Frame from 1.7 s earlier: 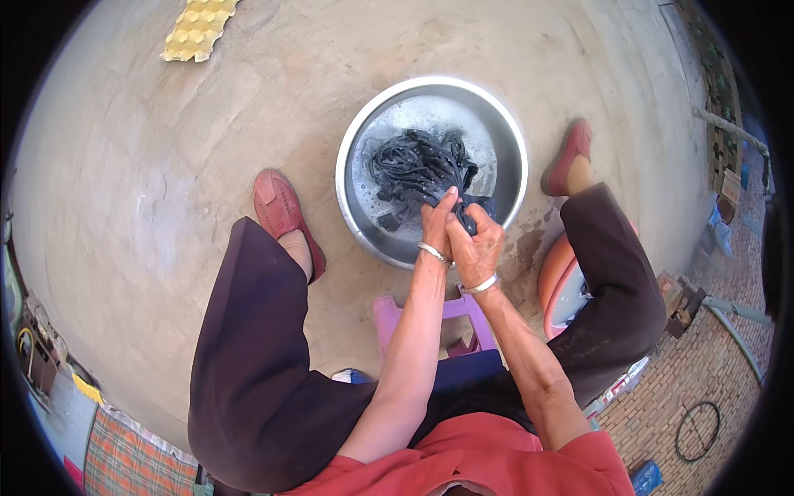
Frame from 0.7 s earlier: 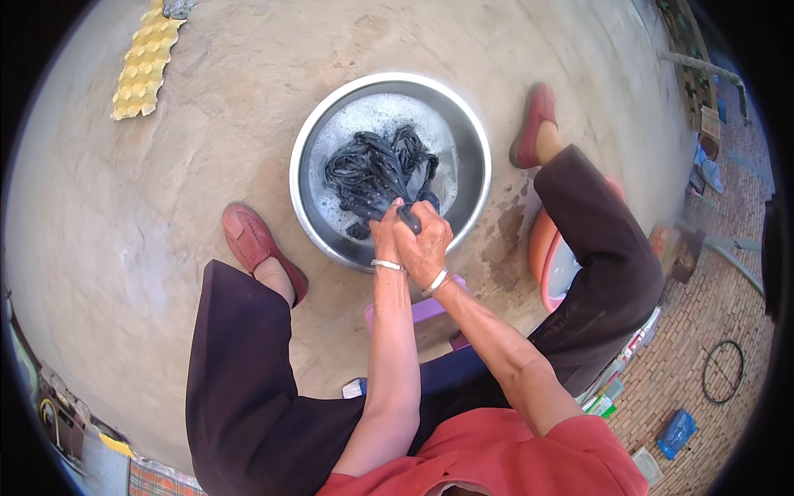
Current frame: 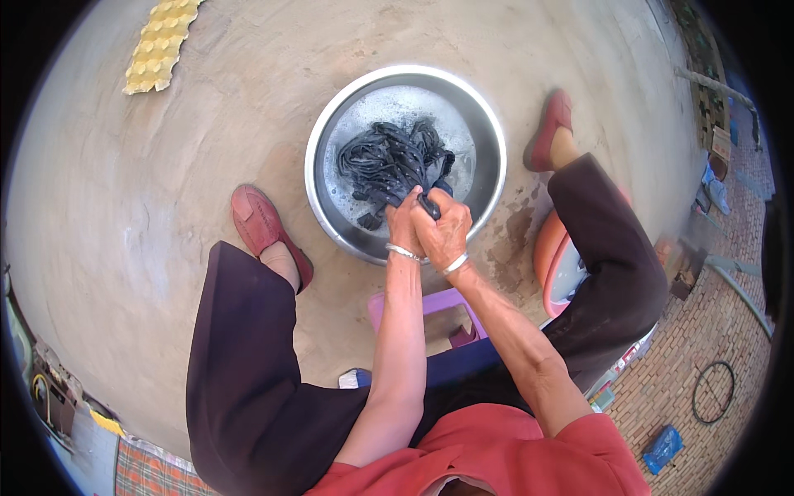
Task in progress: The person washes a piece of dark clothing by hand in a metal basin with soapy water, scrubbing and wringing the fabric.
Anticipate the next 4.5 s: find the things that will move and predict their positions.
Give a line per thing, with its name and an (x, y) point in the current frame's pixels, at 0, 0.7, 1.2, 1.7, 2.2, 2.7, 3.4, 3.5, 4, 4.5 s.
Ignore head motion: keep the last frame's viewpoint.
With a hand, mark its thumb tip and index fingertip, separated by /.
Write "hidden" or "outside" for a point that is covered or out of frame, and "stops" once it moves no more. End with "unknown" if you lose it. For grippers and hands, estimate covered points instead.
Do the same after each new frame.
dark dotted garment: (395, 165) (405, 165) (406, 165) (398, 161) (422, 204) (415, 178) (424, 172) (414, 177) stops
left hand: (418, 185)/(418, 188) (426, 181)/(420, 176) (429, 176)/(418, 166) (414, 164)/(411, 153) (376, 171)/(431, 156) (414, 175)/(419, 175) (441, 176)/(437, 168) (426, 175)/(427, 175) (412, 177)/(414, 179) (410, 185)/(413, 181)
right hand: (419, 202)/(429, 208) (438, 158)/(443, 170) (454, 147)/(462, 159) (441, 203)/(443, 149) (460, 279)/(453, 256) (423, 218)/(430, 210) (452, 163)/(462, 168) (434, 209)/(446, 209) (413, 227)/(425, 233) (413, 212)/(427, 218)

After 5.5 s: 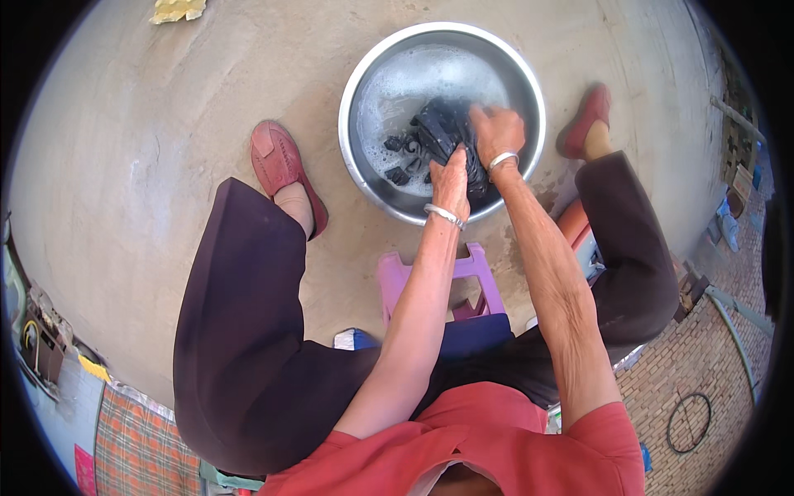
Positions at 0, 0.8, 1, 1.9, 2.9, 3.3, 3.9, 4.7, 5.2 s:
dark dotted garment: (448, 139) (439, 136) (441, 133) (447, 122) (453, 136) (450, 123) (450, 125) (452, 130) (459, 131)
left hand: (455, 139)/(454, 133) (448, 148)/(446, 142) (444, 141)/(442, 137) (445, 120)/(462, 111) (470, 146)/(471, 135) (475, 139)/(473, 127) (461, 138)/(460, 128) (454, 141)/(451, 135) (465, 136)/(460, 126)
right hand: (469, 114)/(482, 128) (449, 151)/(459, 162) (450, 155)/(463, 169) (456, 166)/(479, 106) (477, 136)/(486, 141) (485, 155)/(496, 159) (476, 121)/(483, 120) (474, 116)/(482, 117) (489, 120)/(495, 127)

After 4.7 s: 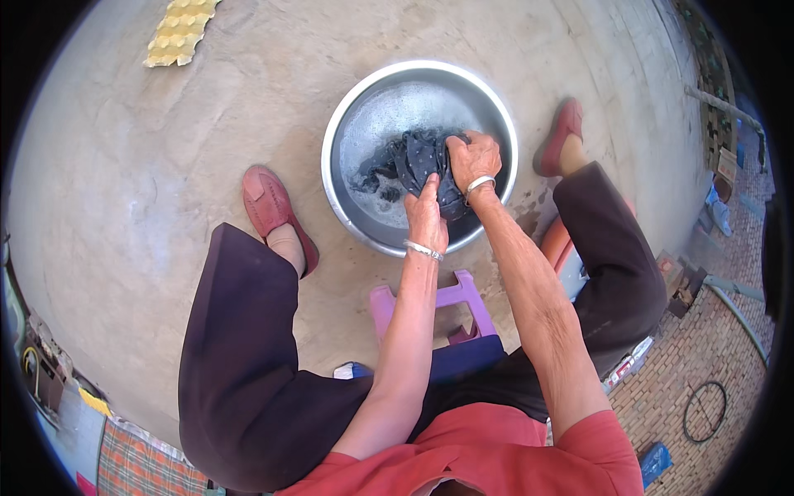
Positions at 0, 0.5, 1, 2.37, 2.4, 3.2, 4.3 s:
dark dotted garment: (426, 165) (432, 165) (449, 149) (402, 170) (398, 172) (417, 170) (401, 174)
left hand: (428, 175)/(426, 170) (437, 170)/(432, 160) (463, 170)/(467, 156) (417, 180)/(418, 172) (414, 180)/(416, 175) (435, 181)/(439, 177) (419, 189)/(424, 189)
right hand: (445, 149)/(453, 149) (460, 151)/(467, 157) (469, 214)/(482, 145) (419, 196)/(429, 188) (412, 213)/(423, 205) (440, 174)/(453, 177) (412, 190)/(426, 197)

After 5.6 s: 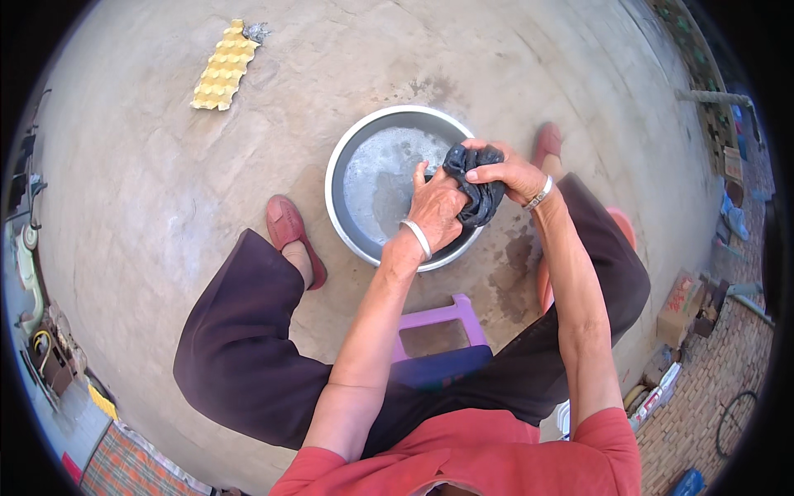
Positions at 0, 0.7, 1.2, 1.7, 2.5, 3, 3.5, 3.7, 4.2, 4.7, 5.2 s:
dark dotted garment: (475, 181) (443, 199) (439, 197) (443, 198) (440, 200) (437, 195) (431, 196) (422, 204) (420, 197) (403, 182) (418, 196)
left hand: (458, 213)/(471, 200) (449, 203)/(447, 187) (430, 199)/(431, 186) (440, 204)/(440, 192) (439, 209)/(436, 199) (434, 206)/(432, 197) (426, 207)/(427, 199) (417, 215)/(418, 213) (390, 214)/(418, 214) (394, 199)/(373, 166) (397, 203)/(395, 169)
right hand: (470, 173)/(455, 155) (448, 189)/(456, 194) (435, 170)/(451, 174) (445, 173)/(459, 179) (443, 181)/(454, 184) (440, 177)/(453, 185) (429, 193)/(444, 197) (408, 250)/(420, 247) (399, 155)/(413, 162) (408, 197)/(416, 155) (395, 222)/(403, 175)

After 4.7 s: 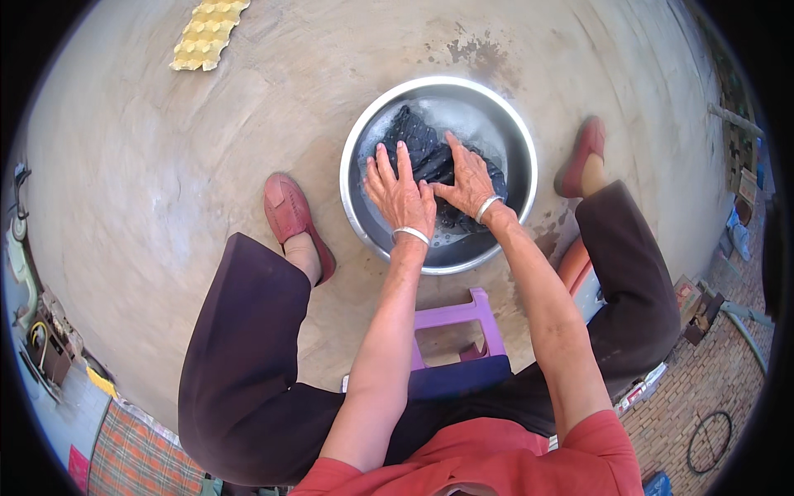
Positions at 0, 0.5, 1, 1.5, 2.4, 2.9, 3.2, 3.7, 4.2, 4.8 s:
dark dotted garment: (433, 165) (445, 179) (433, 164) (460, 198) (446, 206) (441, 182) (430, 195) (430, 201) (438, 176) (433, 184)
left hand: (420, 184)/(400, 144) (421, 184)/(421, 145) (397, 155)/(370, 143) (448, 196)/(432, 152) (439, 218)/(409, 199) (422, 210)/(445, 181) (424, 246)/(407, 173) (424, 216)/(400, 184) (435, 218)/(459, 188) (424, 226)/(398, 178)
right hand: (437, 181)/(451, 134) (416, 206)/(430, 152) (423, 181)/(430, 158) (473, 220)/(494, 203) (422, 181)/(434, 178) (458, 149)/(478, 138) (434, 219)/(445, 179) (422, 171)/(432, 173) (453, 179)/(459, 153) (419, 192)/(424, 177)

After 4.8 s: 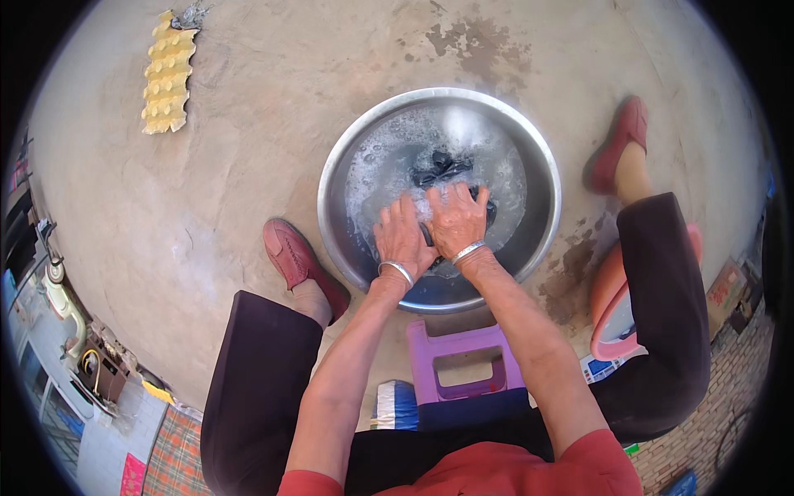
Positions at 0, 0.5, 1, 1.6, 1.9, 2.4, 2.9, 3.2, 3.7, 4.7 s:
dark dotted garment: (442, 201) (441, 192) (464, 229) (436, 214) (451, 233) (444, 230) (437, 222) (463, 202) (445, 224) (449, 214)
left hand: (437, 248)/(403, 198) (446, 237)/(446, 188) (419, 255)/(423, 189) (415, 219)/(420, 174) (433, 261)/(451, 229) (443, 263)/(410, 211) (442, 218)/(406, 192) (446, 249)/(446, 206) (433, 264)/(404, 213) (443, 265)/(418, 203)
right hand: (426, 213)/(430, 196) (466, 194)/(472, 199) (474, 283)/(482, 262) (455, 195)/(459, 180) (464, 211)/(475, 198) (434, 242)/(446, 212) (429, 164)/(443, 170) (483, 162)/(501, 146) (435, 240)/(448, 210) (454, 230)/(479, 190)

